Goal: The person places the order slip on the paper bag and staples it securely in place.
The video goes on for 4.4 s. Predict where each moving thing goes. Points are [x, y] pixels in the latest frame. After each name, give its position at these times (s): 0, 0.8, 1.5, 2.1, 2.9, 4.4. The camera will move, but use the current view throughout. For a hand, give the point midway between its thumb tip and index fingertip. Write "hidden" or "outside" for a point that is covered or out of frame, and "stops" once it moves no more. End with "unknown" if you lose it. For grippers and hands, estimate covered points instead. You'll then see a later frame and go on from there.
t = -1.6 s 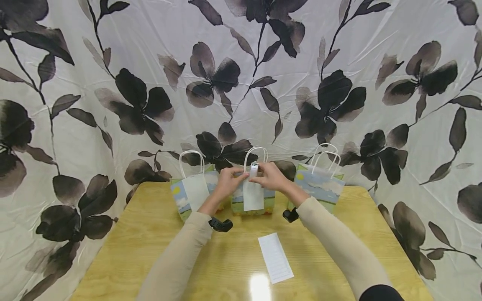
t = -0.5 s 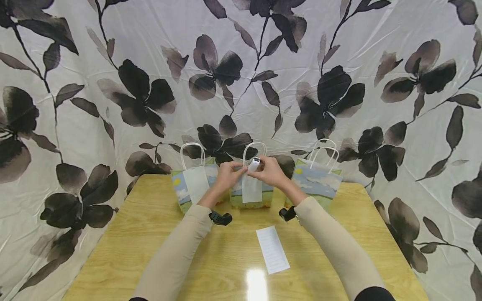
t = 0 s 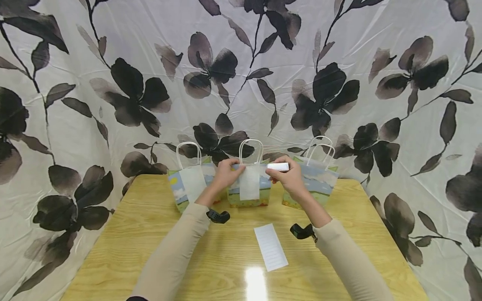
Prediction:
small white stapler: [278, 167] [301, 201] [310, 228] [314, 237] [315, 240] [315, 245]
left hand: [238, 166] [240, 162] [235, 187] [245, 220] [255, 229] [257, 217]
right hand: [262, 168] [285, 199] [296, 223] [301, 234] [301, 232] [317, 178]

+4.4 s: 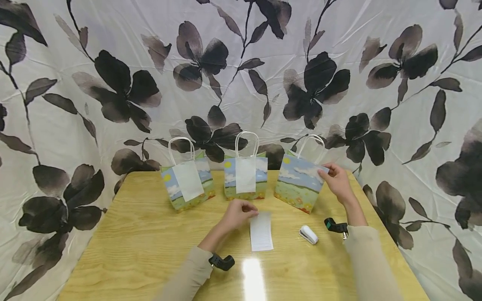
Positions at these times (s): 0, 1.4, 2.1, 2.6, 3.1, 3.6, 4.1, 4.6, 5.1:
small white stapler: [309, 235] [309, 235] [309, 235] [309, 235] [309, 235] [309, 235] [309, 235] [312, 233] [310, 219]
white paper order slip: [261, 231] [284, 189] [289, 192] stops
landscape-print paper bag with white handles: [300, 183] [292, 196] [289, 199] stops
left hand: [251, 210] [278, 175] stops
right hand: [310, 170] [300, 178] [293, 179] [293, 180] [297, 181] [308, 223] [300, 231] [302, 233] [301, 212]

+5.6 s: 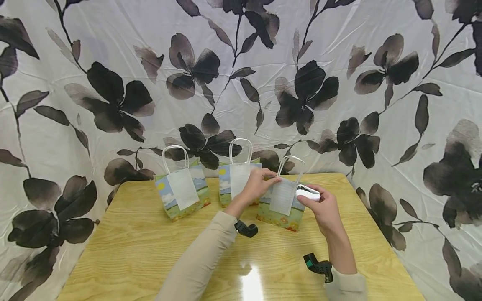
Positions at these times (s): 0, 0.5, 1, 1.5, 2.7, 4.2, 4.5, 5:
small white stapler: [308, 193] [302, 178] [288, 176] [286, 177] [286, 180] [296, 179] [307, 182] [323, 185]
left hand: [274, 179] [274, 178] [273, 179] [273, 178] [273, 180] [272, 177] [272, 178] [263, 175]
right hand: [292, 192] [284, 176] [275, 178] [273, 178] [272, 185] [282, 177] [295, 179] [313, 183]

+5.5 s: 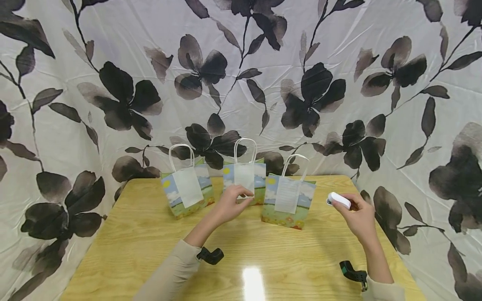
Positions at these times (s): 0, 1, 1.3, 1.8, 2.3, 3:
small white stapler: [339, 201] [328, 215] [324, 219] [318, 226] [306, 235] [299, 234]
left hand: [247, 197] [227, 220] [224, 224] [221, 229] [220, 231] [217, 233]
right hand: [327, 198] [318, 212] [314, 215] [309, 224] [298, 232] [290, 233]

